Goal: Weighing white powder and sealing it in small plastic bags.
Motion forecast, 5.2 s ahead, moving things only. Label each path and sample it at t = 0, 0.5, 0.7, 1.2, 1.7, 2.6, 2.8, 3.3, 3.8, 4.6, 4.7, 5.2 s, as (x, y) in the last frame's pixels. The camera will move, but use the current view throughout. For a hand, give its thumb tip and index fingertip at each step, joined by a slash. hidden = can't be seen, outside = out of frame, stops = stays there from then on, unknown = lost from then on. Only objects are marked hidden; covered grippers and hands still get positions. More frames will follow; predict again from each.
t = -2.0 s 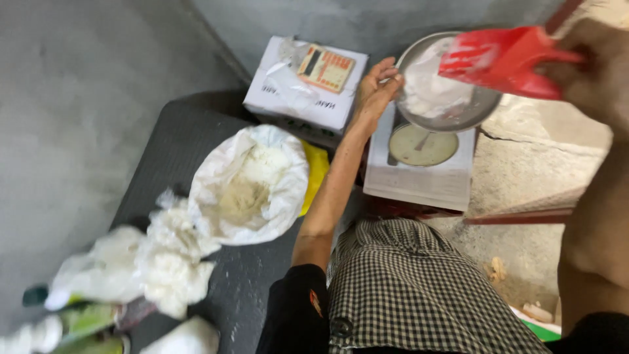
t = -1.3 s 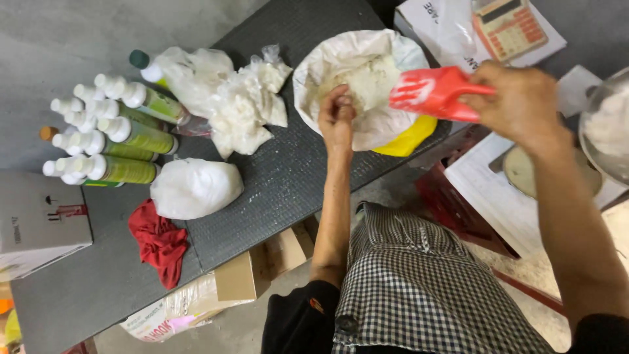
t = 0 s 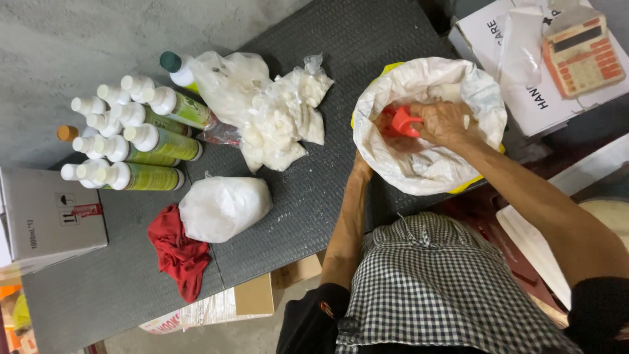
red plastic scoop: (403, 122) (404, 120) (422, 118) (470, 118) outside outside outside outside outside outside outside (479, 104)
white and yellow sack of powder: (429, 126) (427, 125) (431, 122) (446, 104) stops
left hand: (376, 138)/(379, 132) (366, 133)/(370, 129) (368, 131)/(366, 123) (339, 100)/(335, 88) (574, 97)/(590, 73) outside outside outside outside outside (601, 88)/(619, 74) (448, 97)/(456, 86)
right hand: (413, 124)/(411, 110) (417, 123)/(417, 110) (439, 125)/(443, 111) (501, 133)/(515, 124) outside outside outside outside outside outside outside (517, 77)/(509, 66)

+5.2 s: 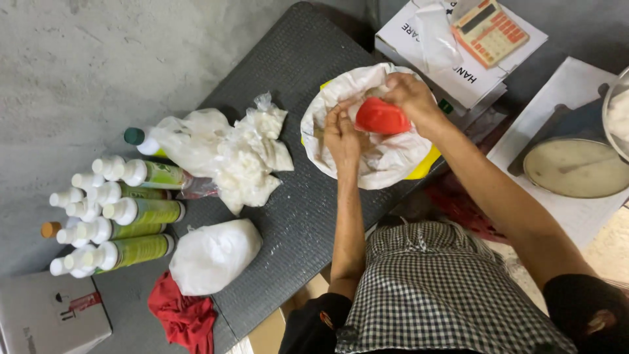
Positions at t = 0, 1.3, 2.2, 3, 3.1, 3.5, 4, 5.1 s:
red plastic scoop: (382, 116) (454, 101) stops
small clear plastic bag of white powder: (619, 115) (619, 115) outside outside outside outside outside outside
left hand: (343, 117)/(348, 107) (624, 75)/(623, 50) outside outside outside outside outside outside
right hand: (393, 89)/(389, 81) outside outside outside outside outside outside outside

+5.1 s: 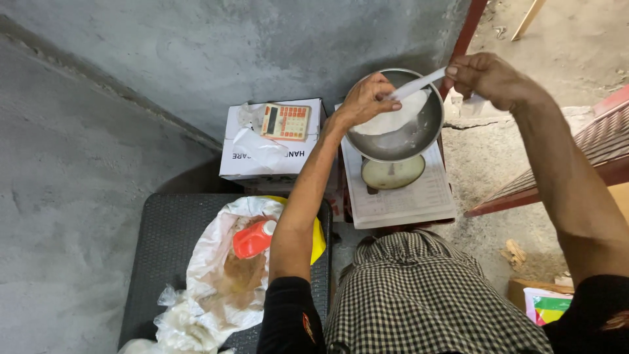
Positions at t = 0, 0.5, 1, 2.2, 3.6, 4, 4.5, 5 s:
small clear plastic bag of white powder: (393, 112) (420, 100) (394, 135) (400, 121) (391, 142) (385, 146) (394, 174) (307, 240)
left hand: (400, 108)/(395, 100) (406, 93)/(407, 89) (393, 114)/(394, 114) (387, 125)/(387, 119) (381, 138)/(383, 132) (384, 144)/(382, 139) (374, 182)/(364, 170) (280, 262)/(284, 247)
right hand: (448, 75)/(445, 90) (395, 147)/(393, 163) (420, 110)/(420, 121) (396, 124)/(399, 121) (390, 134)/(388, 131) (382, 145)/(382, 128) unknown

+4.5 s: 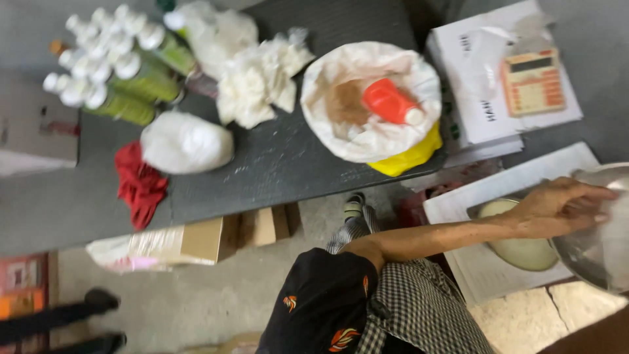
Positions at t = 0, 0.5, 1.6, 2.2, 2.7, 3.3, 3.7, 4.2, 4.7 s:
small clear plastic bag of white powder: (611, 236) (467, 166) (239, 93) (250, 85) stops
empty clear plastic bag: hidden hidden hidden hidden (161, 141) (193, 119) (174, 136) (216, 129) (254, 122)
left hand: (596, 218)/(609, 200) (438, 155)/(452, 150) (204, 156)/(203, 147) (192, 159)/(178, 153) (149, 160)/(162, 160) (126, 168)/(129, 165) (159, 167)/(143, 156) (178, 138)/(189, 137) (216, 139)/(207, 129)

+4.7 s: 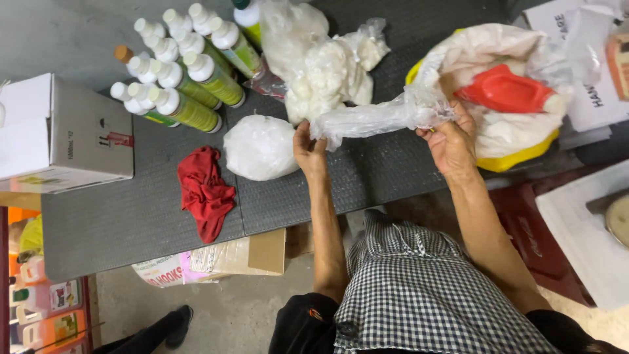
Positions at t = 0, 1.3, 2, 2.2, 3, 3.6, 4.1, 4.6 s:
empty clear plastic bag: (378, 116) (589, 178) (580, 176) (602, 177) outside outside outside outside
left hand: (322, 136)/(310, 123) (540, 138)/(550, 129) (533, 134)/(541, 133) (557, 167)/(564, 136) (557, 160)/(577, 142) (608, 141)/(628, 134) outside outside
right hand: (433, 117)/(437, 103) (580, 191)/(579, 194) (579, 187)/(575, 181) (626, 166)/(617, 168) outside outside outside outside

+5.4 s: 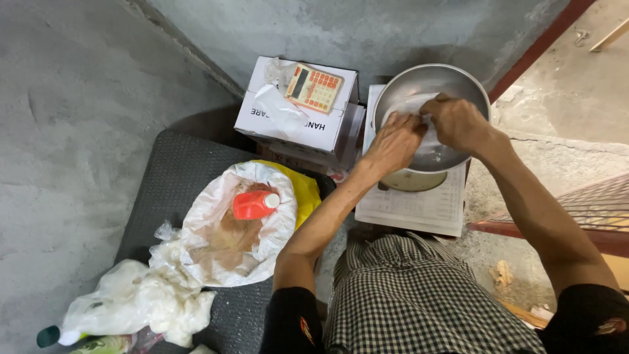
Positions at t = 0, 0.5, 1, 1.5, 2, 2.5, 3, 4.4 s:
red plastic scoop: (255, 205) (255, 205) (255, 205) (255, 205) (249, 221) (270, 208) (232, 201) (258, 221)
empty clear plastic bag: (421, 120) (431, 119) (412, 139) (388, 191) hidden hidden hidden hidden
white and yellow sack of powder: (242, 224) (242, 224) (242, 224) (242, 224) (242, 224) (249, 229) (232, 228) (243, 242)
left hand: (413, 137)/(423, 125) (414, 131)/(419, 132) (389, 142)/(405, 123) (261, 210)/(256, 191) (183, 265)/(165, 258) (286, 273)/(262, 251) (233, 249)/(230, 241) (192, 279)/(187, 271)
right hand: (437, 116)/(426, 111) (439, 140)/(427, 123) (428, 159)/(422, 148) (312, 225)/(302, 212) (256, 229)/(244, 210) (255, 207)/(261, 205) (229, 202)/(227, 197) (257, 222)/(253, 216)

